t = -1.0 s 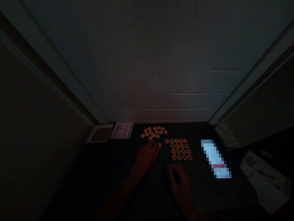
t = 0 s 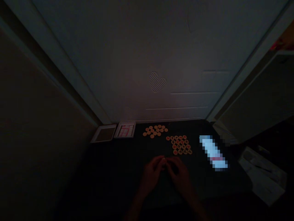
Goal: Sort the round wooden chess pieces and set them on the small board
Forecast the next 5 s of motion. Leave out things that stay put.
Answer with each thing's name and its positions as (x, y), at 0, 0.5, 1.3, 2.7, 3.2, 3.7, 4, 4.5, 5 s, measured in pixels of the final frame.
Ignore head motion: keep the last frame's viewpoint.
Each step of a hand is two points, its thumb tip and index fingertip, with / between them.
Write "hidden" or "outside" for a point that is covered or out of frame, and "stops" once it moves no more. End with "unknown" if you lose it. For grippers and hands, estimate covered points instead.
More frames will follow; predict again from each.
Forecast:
round wooden chess piece: (164, 160) (166, 150) (169, 144) stops
round wooden chess piece: (152, 136) (152, 136) (152, 136) (164, 156) (165, 162) (168, 156) (169, 150) (169, 148) (170, 147)
left hand: (164, 161)/(165, 158) (166, 149)/(167, 149) (168, 145)/(168, 144) (163, 157)/(163, 155) (164, 161)/(166, 159) (167, 155)/(167, 154) (169, 148)/(169, 149) stops
right hand: (168, 165)/(165, 162) (173, 162)/(169, 160) (173, 163)/(170, 161) (170, 164)/(167, 159) (166, 167)/(165, 160) (171, 162)/(169, 157) (176, 161)/(173, 158) (178, 160)/(175, 157) (177, 159)/(176, 159)

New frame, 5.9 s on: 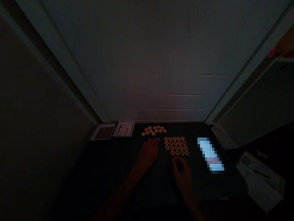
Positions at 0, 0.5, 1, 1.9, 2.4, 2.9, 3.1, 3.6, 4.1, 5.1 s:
round wooden chess piece: (157, 140) (158, 150) (164, 160) (165, 160) (166, 156) (167, 153) stops
round wooden chess piece: (164, 131) (164, 131) (164, 131) (164, 131) (164, 131) (164, 131) (164, 131) (164, 131) (157, 143) (162, 162)
left hand: (157, 147)/(161, 141) (160, 153)/(161, 149) (164, 159)/(166, 158) (166, 160)/(167, 158) (163, 163)/(168, 159) (161, 160)/(166, 156) (158, 147)/(163, 144) (159, 138)/(167, 134) (157, 147)/(159, 145) (163, 158)/(166, 157)
right hand: (174, 160)/(173, 160) (172, 161)/(171, 160) (166, 165)/(165, 161) (167, 164)/(165, 158) (168, 164)/(165, 157) (168, 163)/(167, 153) (169, 162)/(167, 153) (171, 162)/(168, 156) (171, 162)/(168, 158) (165, 166)/(163, 161)

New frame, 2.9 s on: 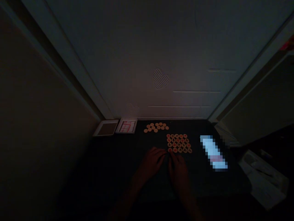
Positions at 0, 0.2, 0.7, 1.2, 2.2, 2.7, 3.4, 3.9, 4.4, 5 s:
round wooden chess piece: (167, 128) (167, 128) (166, 129) (159, 141) (164, 159) (165, 158) (162, 142) (164, 136) stops
round wooden chess piece: (156, 131) (156, 131) (156, 131) (156, 131) (156, 131) (156, 131) (156, 131) (156, 131) (156, 131) (157, 140)
left hand: (163, 157)/(168, 153) (160, 145)/(165, 141) (161, 136)/(169, 131) (159, 144)/(161, 142) (166, 155)/(169, 155) (167, 157)/(168, 154) (163, 141)/(163, 141) (164, 136)/(163, 135) (155, 138)/(156, 135) (157, 143)/(159, 142)
right hand: (170, 160)/(169, 150) (171, 160)/(170, 151) (173, 159)/(171, 154) (173, 159)/(171, 156) (168, 163)/(165, 158) (167, 163)/(166, 158) (171, 161)/(170, 154) (172, 160)/(169, 157) stops

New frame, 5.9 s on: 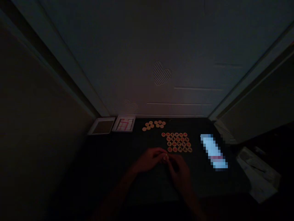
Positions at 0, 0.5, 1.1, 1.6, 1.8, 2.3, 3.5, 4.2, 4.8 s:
round wooden chess piece: (164, 159) (166, 158) (162, 145) (162, 141) (162, 141) (163, 139) stops
round wooden chess piece: (144, 129) (144, 129) (144, 129) (144, 129) (144, 129) (144, 129) (164, 161) stops
left hand: (166, 155)/(168, 156) (166, 156)/(167, 156) (163, 146)/(164, 144) (163, 142)/(163, 139) (162, 144)/(163, 141) (163, 143)/(165, 141) (165, 161)/(166, 159) (164, 160)/(165, 158) (164, 160)/(164, 157)
right hand: (168, 161)/(166, 157) (167, 162)/(166, 157) (170, 161)/(167, 157) (170, 161)/(167, 158) (170, 161)/(167, 158) (171, 161)/(167, 158) (167, 164)/(165, 158) (165, 165)/(164, 158) (165, 166)/(162, 156)

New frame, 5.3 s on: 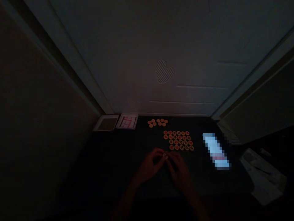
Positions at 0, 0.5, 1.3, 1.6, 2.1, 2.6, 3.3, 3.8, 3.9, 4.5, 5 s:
round wooden chess piece: (165, 156) (164, 154) (165, 143) stops
round wooden chess piece: (151, 125) (151, 125) (151, 125) (151, 125) (152, 125) (149, 137) (167, 157) (168, 155) (168, 154) (165, 153) (165, 148)
left hand: (165, 158)/(165, 154) (164, 157)/(165, 153) (164, 146)/(164, 144) (164, 145)/(164, 143) (153, 134)/(156, 127) (152, 140)/(152, 138) (167, 154)/(167, 155) (168, 155)/(168, 154) (167, 156)/(168, 153) (163, 159)/(168, 156) (163, 151)/(166, 148)
right hand: (169, 162)/(165, 154) (169, 160)/(167, 154) (173, 158)/(171, 155) (172, 157)/(172, 157) (172, 157)/(172, 158) (171, 158)/(170, 158) (168, 161)/(167, 157) (169, 160)/(168, 155) (170, 160)/(168, 155) (168, 159)/(164, 156) (175, 160)/(169, 150)

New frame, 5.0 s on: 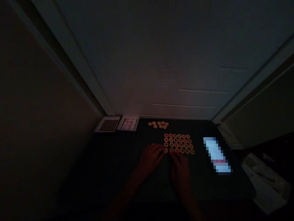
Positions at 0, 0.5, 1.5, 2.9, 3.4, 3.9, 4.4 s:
round wooden chess piece: (167, 124) (167, 124) (167, 124) (166, 124) (164, 146) (162, 130) (161, 136)
left hand: (164, 154)/(166, 151) (166, 154)/(167, 149) (157, 135)/(160, 130) (166, 127)/(168, 125) (164, 148)/(166, 145) (161, 132)/(161, 131) (160, 135)/(160, 135)
right hand: (175, 163)/(169, 152) (176, 163)/(170, 152) (176, 162)/(171, 154) (176, 160)/(172, 156) (174, 157)/(172, 151) (163, 134)/(160, 131) (163, 140)/(161, 135)

